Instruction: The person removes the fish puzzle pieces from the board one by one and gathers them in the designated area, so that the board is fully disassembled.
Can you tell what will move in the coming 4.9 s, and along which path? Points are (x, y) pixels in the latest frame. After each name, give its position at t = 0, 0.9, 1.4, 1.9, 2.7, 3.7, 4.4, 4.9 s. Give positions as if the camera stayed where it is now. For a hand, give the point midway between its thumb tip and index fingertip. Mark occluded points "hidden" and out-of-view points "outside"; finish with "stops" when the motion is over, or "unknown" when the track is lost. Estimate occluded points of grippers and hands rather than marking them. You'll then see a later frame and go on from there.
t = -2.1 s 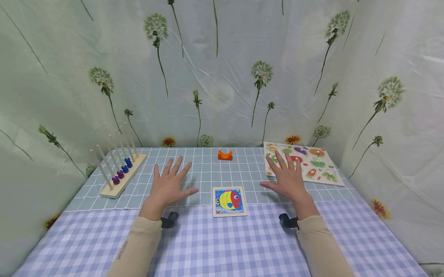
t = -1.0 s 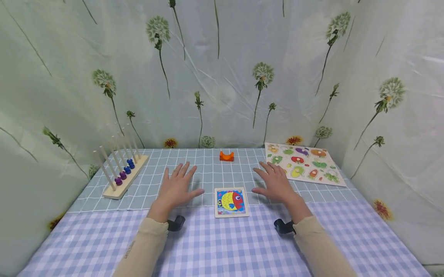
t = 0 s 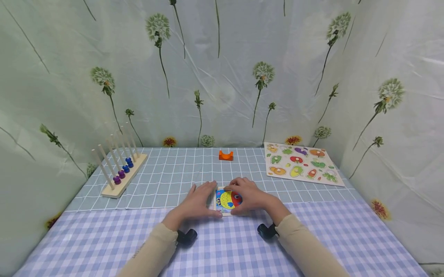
blue corner puzzle piece: (221, 193) (221, 190) (220, 189) (220, 189) (220, 189) (221, 186) (245, 176) (253, 179)
right hand: (225, 202) (220, 190) (219, 189) (219, 190) (218, 189) (220, 185) (243, 176) (252, 178)

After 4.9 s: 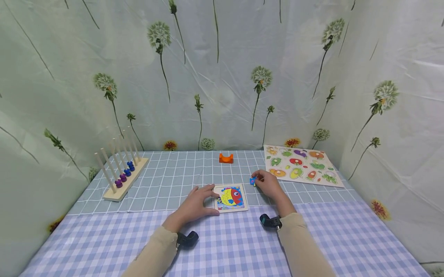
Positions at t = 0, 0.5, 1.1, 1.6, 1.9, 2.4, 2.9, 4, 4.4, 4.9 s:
blue, yellow and red edge puzzle piece: (229, 190) (229, 190) (229, 190) (229, 190) (229, 190) (229, 190) (229, 190) (228, 189) (228, 185) (236, 180)
right hand: (252, 180) (252, 181) (248, 179) (234, 182) (227, 187) (222, 193) (222, 193) (223, 191) (223, 186) (233, 178)

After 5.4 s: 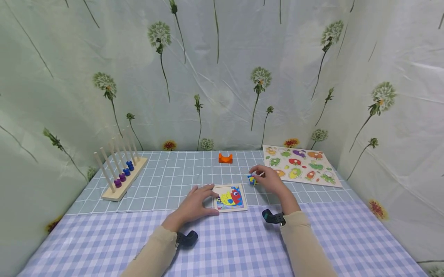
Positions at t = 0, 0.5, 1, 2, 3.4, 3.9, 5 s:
blue, yellow and red edge puzzle piece: (253, 178) (263, 182) (265, 183) stops
right hand: (250, 176) (262, 179) (264, 182) (263, 179) (231, 194) (231, 194) (232, 187)

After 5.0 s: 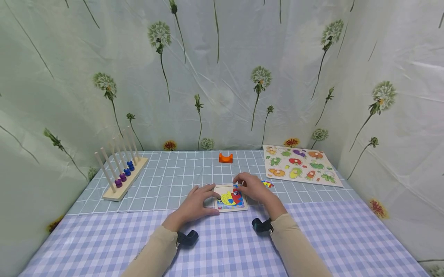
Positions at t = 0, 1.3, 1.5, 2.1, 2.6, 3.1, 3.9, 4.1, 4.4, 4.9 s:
blue and red corner puzzle piece with fish eye: (237, 187) (268, 182) (275, 184) (279, 187) stops
right hand: (233, 187) (266, 179) (271, 180) (278, 184) (278, 184) (275, 181) (247, 181) (238, 185) (226, 192) (218, 198)

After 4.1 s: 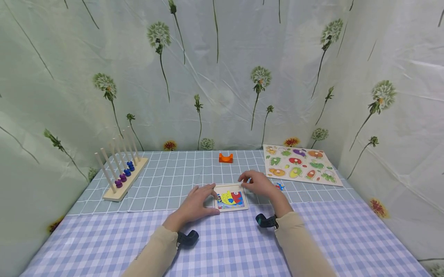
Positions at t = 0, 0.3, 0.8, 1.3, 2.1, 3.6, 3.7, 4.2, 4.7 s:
blue and yellow puzzle piece with striped tail: (221, 198) (221, 198) (221, 197) (221, 197) (221, 195) (242, 185) (245, 185) (251, 189) (251, 190)
right hand: (238, 185) (226, 192) (218, 198) (218, 199) (219, 195) (242, 184) (245, 184) (251, 187) (251, 189)

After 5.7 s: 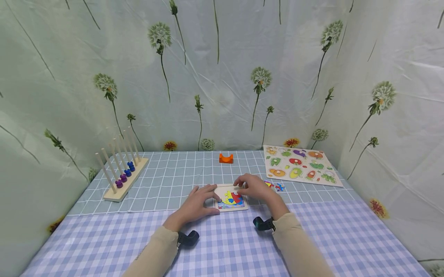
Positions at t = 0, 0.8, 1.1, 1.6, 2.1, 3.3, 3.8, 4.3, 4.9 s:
yellow puzzle piece with blue fin: (230, 197) (230, 196) (230, 196) (230, 195) (230, 194) (242, 188) (256, 187) (263, 192) (264, 193)
right hand: (233, 191) (227, 197) (227, 197) (227, 196) (227, 195) (241, 186) (255, 184) (263, 187) (264, 190)

